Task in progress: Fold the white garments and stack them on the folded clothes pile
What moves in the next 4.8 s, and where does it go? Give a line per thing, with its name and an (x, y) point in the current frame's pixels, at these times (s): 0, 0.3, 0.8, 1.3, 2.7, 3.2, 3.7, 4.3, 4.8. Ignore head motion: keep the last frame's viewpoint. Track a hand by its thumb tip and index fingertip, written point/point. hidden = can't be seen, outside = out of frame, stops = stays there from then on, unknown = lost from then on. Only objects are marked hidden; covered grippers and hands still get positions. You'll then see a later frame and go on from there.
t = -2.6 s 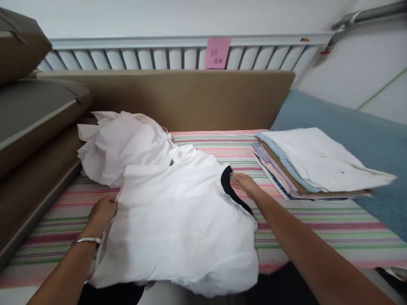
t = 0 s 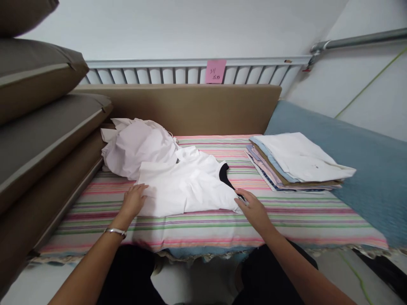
white blouse with black collar: (188, 186) (187, 187) (183, 185) (183, 184) hidden (230, 262) (208, 203) (206, 210) (207, 211)
left hand: (145, 196)/(148, 187) (144, 198)/(146, 194) (232, 212)/(238, 193) (236, 219)/(236, 207) unknown
right hand: (237, 199)/(235, 191) (231, 201)/(229, 201) (239, 204)/(234, 204) (260, 211)/(255, 209) outside/(377, 153) outside/(372, 114) (243, 181)/(239, 175) (256, 225)/(257, 228) (270, 236)/(272, 245)

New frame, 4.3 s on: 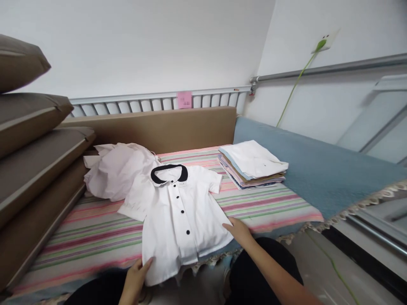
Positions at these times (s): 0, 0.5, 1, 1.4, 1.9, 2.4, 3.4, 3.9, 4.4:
white blouse with black collar: (183, 216) (185, 217) (185, 214) (185, 215) (185, 215) (187, 216) (184, 209) (183, 201) (175, 181)
left hand: (153, 255)/(153, 257) (150, 272)/(148, 280) (141, 212)/(130, 209) (119, 211)/(111, 206) (151, 223)/(150, 213) (153, 198)/(154, 195) (146, 176)/(145, 177) (128, 159)/(124, 160) unknown
right hand: (224, 221)/(226, 224) (238, 229)/(240, 236) (198, 212)/(196, 203) (208, 209)/(205, 201) (218, 203)/(216, 196) (200, 181)/(197, 179) (195, 162)/(195, 162) (203, 143)/(204, 143) (199, 118)/(203, 118)

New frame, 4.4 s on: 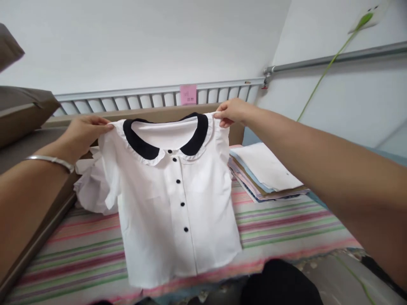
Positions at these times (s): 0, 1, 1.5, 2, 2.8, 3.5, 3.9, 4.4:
white blouse with black collar: (179, 197) (180, 208) (176, 255) (201, 280) (186, 224) (187, 234) (185, 227) (185, 226)
right hand: (210, 117)/(215, 117) (236, 235)/(232, 236) (280, 234)/(267, 233) (282, 105)/(269, 115) (232, 210)/(229, 209) (252, 241)/(253, 248) (213, 204)/(218, 200) (219, 191)/(219, 193)

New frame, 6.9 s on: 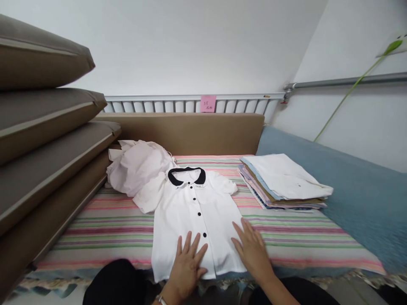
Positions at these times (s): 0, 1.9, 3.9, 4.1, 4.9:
white blouse with black collar: (196, 216) (191, 199) (187, 199) (193, 204) (193, 214)
right hand: (234, 240)/(233, 225) (186, 170)/(183, 171) (173, 172)/(171, 166) (170, 186)/(171, 180) (143, 200)/(142, 197)

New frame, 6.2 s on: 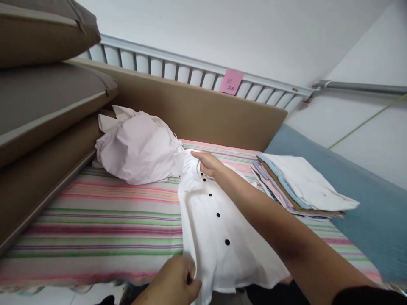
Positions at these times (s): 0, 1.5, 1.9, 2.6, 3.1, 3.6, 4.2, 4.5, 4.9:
white blouse with black collar: (223, 220) (219, 215) (222, 212) hidden hidden (234, 214) (231, 215) (239, 214) (229, 208)
right hand: (190, 154)/(187, 153) (172, 175)/(174, 166) (191, 189)/(189, 178) unknown

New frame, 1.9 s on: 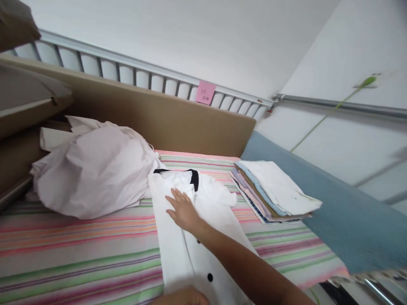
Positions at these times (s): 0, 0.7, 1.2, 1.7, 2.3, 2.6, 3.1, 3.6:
white blouse with black collar: (203, 237) hidden hidden (215, 239) (213, 237) (221, 236) (210, 231) (209, 244)

